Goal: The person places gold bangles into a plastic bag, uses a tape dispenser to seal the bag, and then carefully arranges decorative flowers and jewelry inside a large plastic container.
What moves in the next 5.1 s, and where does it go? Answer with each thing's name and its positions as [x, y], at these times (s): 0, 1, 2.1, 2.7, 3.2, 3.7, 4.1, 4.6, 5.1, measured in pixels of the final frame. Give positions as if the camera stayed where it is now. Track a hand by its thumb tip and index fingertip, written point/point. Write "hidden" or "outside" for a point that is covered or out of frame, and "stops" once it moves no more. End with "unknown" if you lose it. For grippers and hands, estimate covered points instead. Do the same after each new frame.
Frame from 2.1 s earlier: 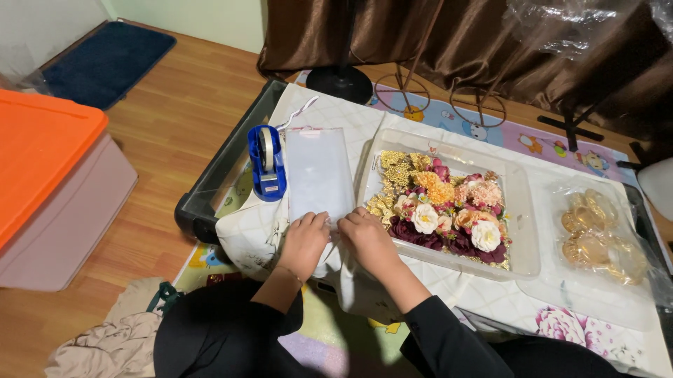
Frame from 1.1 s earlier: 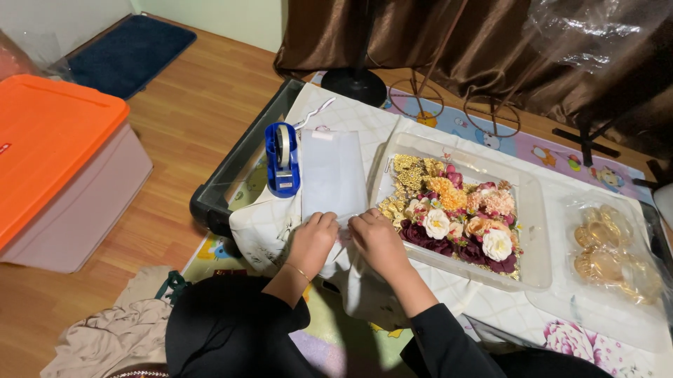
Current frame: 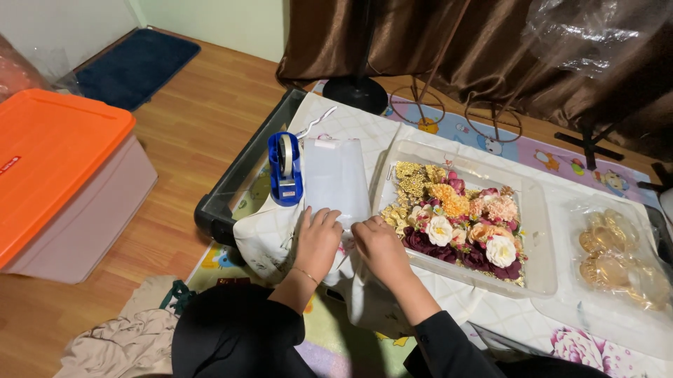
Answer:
clear plastic bag: hidden hidden [334, 232] [355, 221] [450, 225] [405, 244] [453, 248] [455, 235] [451, 241]
left hand: [337, 230]/[337, 228] [332, 225]/[336, 225] [332, 218]/[337, 222] [332, 148]/[343, 155] [356, 57]/[354, 55] [367, 118]/[363, 107] [410, 158]/[409, 147] [415, 191]/[418, 172] [414, 181]/[421, 177]
right hand: [356, 239]/[356, 234] [338, 231]/[335, 209] [328, 226]/[332, 214] [339, 221]/[339, 219] [333, 232]/[332, 227] [453, 207]/[405, 199] [592, 223]/[518, 196] [539, 208]/[548, 183] [515, 218]/[524, 186]

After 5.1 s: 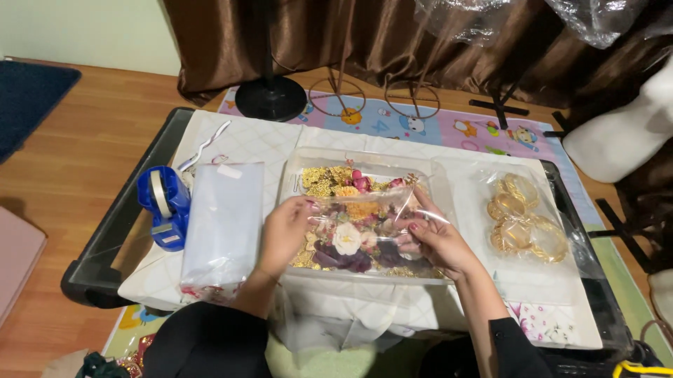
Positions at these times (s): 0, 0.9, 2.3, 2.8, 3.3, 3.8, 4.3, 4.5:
clear plastic bag: [357, 262] [366, 257] [371, 222] [373, 212] stops
left hand: [307, 207]/[315, 201] [329, 190]/[332, 187] [387, 294]/[392, 278] [370, 249]/[361, 248] [381, 244]/[371, 242] [367, 236]/[362, 249] [361, 241]/[379, 217] [351, 228]/[367, 216]
right hand: [413, 224]/[420, 187] [415, 226]/[411, 207] [422, 224]/[418, 214] [415, 244]/[414, 227] [383, 244]/[396, 222] [395, 239]/[395, 230] [394, 241]/[394, 232] [404, 245]/[407, 232]

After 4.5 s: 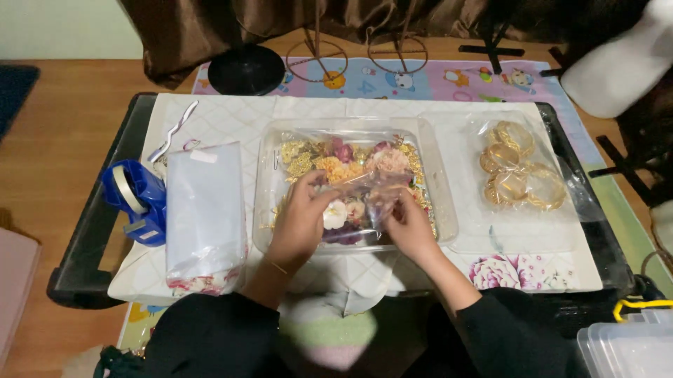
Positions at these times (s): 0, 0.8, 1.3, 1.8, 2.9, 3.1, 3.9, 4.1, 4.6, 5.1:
clear plastic bag: [347, 178] [342, 182] [347, 194] [356, 205] [333, 204] [340, 205] [345, 195] [346, 196] [337, 189] [331, 197]
left hand: [322, 202]/[338, 187] [362, 225]/[373, 222] [398, 289]/[413, 277] [399, 326]/[410, 307] [352, 209]/[315, 175] [352, 216]/[319, 174] [344, 214]/[314, 168] [355, 210]/[337, 173] [319, 169]/[315, 129] [336, 201]/[336, 166]
right hand: [384, 211]/[386, 197] [362, 232]/[362, 205] [354, 207]/[371, 162] [362, 204]/[389, 164] [347, 214]/[370, 169] [350, 219]/[384, 172] [346, 201]/[364, 156] [353, 183]/[364, 162] [343, 232]/[354, 166] [331, 185]/[338, 147]

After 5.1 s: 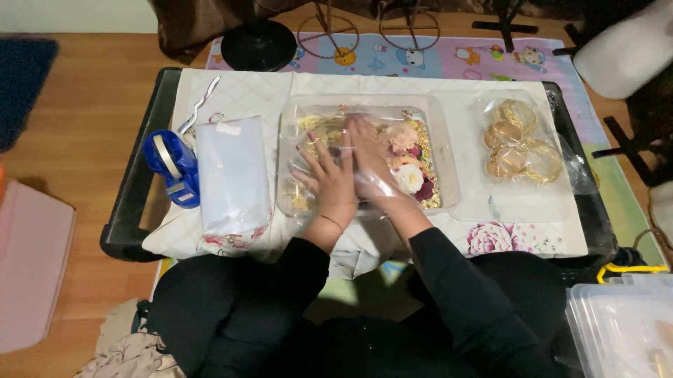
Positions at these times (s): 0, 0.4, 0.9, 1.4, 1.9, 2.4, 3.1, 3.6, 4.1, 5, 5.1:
clear plastic bag: [342, 163] [356, 153] [347, 157] [346, 148] [354, 156] [354, 157] [352, 137] [346, 112] [332, 121] [337, 119] [340, 122]
flower hairpiece with pink bloom: [407, 162] [407, 162] [407, 162] [407, 162] [407, 162] [407, 162] [407, 162] [407, 162] [403, 152] [415, 137] [424, 138]
left hand: [347, 167]/[348, 133] [352, 185]/[351, 138] [364, 129]/[356, 103] [354, 145]/[329, 103] [364, 169]/[352, 141] [362, 192]/[363, 187] [330, 136]/[334, 126] [342, 118]/[356, 78] [331, 143]/[354, 108] [326, 148]/[351, 111] [327, 148]/[348, 110]
right hand: [343, 151]/[349, 116] [346, 155]/[372, 107] [343, 162]/[351, 116] [346, 155]/[349, 117] [354, 152]/[377, 98] [346, 154]/[353, 104] [408, 152]/[402, 140] [384, 137]/[391, 120] [406, 139]/[417, 126] [423, 127]/[432, 121] [436, 125]/[445, 120]

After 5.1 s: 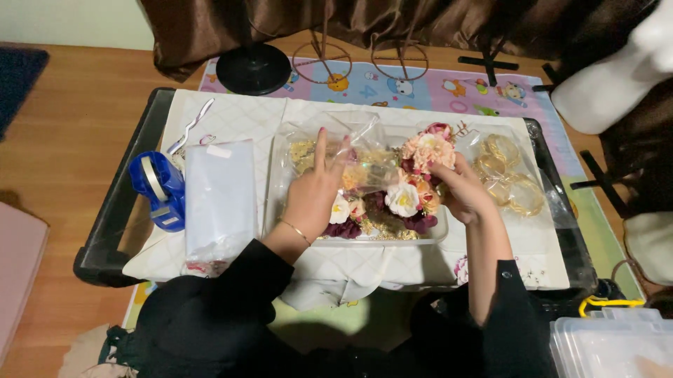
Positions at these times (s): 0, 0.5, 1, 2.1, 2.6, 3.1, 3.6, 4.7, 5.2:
clear plastic bag: [334, 158] [347, 155] [343, 153] [350, 150] [355, 161] [356, 157] [357, 167] [357, 189] [358, 189]
flower hairpiece with pink bloom: [419, 181] [433, 209] [399, 202] [368, 199] [363, 239] [372, 220] [370, 221] [327, 177] [332, 177]
left hand: [321, 183]/[344, 147] [328, 189]/[347, 137] [333, 185]/[347, 148] [342, 170]/[337, 166] [354, 183]/[352, 175] [341, 200]/[364, 165] [342, 206]/[384, 186] [387, 276]/[408, 248] [318, 260]/[329, 262]
right hand: [429, 163]/[437, 158] [465, 194]/[469, 189] [420, 202]/[425, 207] [451, 193]/[401, 206] [374, 229]/[365, 214] [389, 204]/[372, 198] [384, 200]/[389, 198] [337, 152]/[338, 146] [343, 169]/[359, 149]

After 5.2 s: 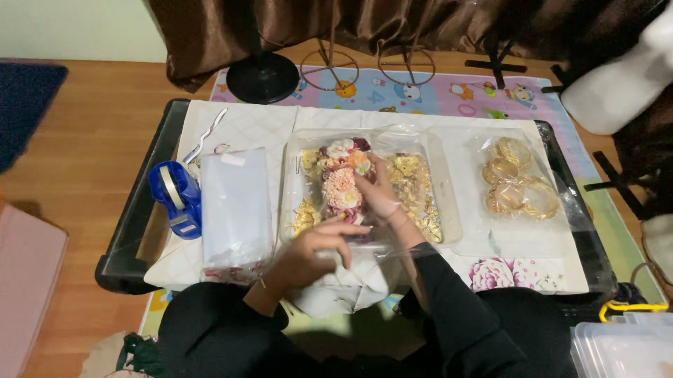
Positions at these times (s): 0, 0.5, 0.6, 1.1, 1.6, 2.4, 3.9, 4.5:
clear plastic bag: [370, 194] [369, 196] [370, 196] [364, 197] [356, 201] [354, 195] [346, 194] [342, 193]
flower hairpiece with pink bloom: [344, 183] [346, 188] [346, 187] [335, 177] [328, 175] [318, 166] [319, 174] [319, 174]
flower hairpiece with orange bloom: [350, 191] [350, 191] [350, 191] [350, 191] [350, 191] [350, 191] [350, 197] [397, 196]
left hand: [333, 264]/[344, 266] [334, 186]/[309, 179] [333, 188]/[310, 181] [339, 196]/[321, 179] [331, 194]/[318, 186] [323, 188]/[300, 168] [343, 262]/[348, 238] [343, 257]/[352, 240]
right hand: [355, 175]/[369, 155] [355, 180]/[362, 173] [356, 180]/[361, 173] [345, 187]/[345, 164] [343, 202]/[345, 175] [360, 256]/[356, 215] [361, 191]/[370, 199] [408, 186]/[406, 185]

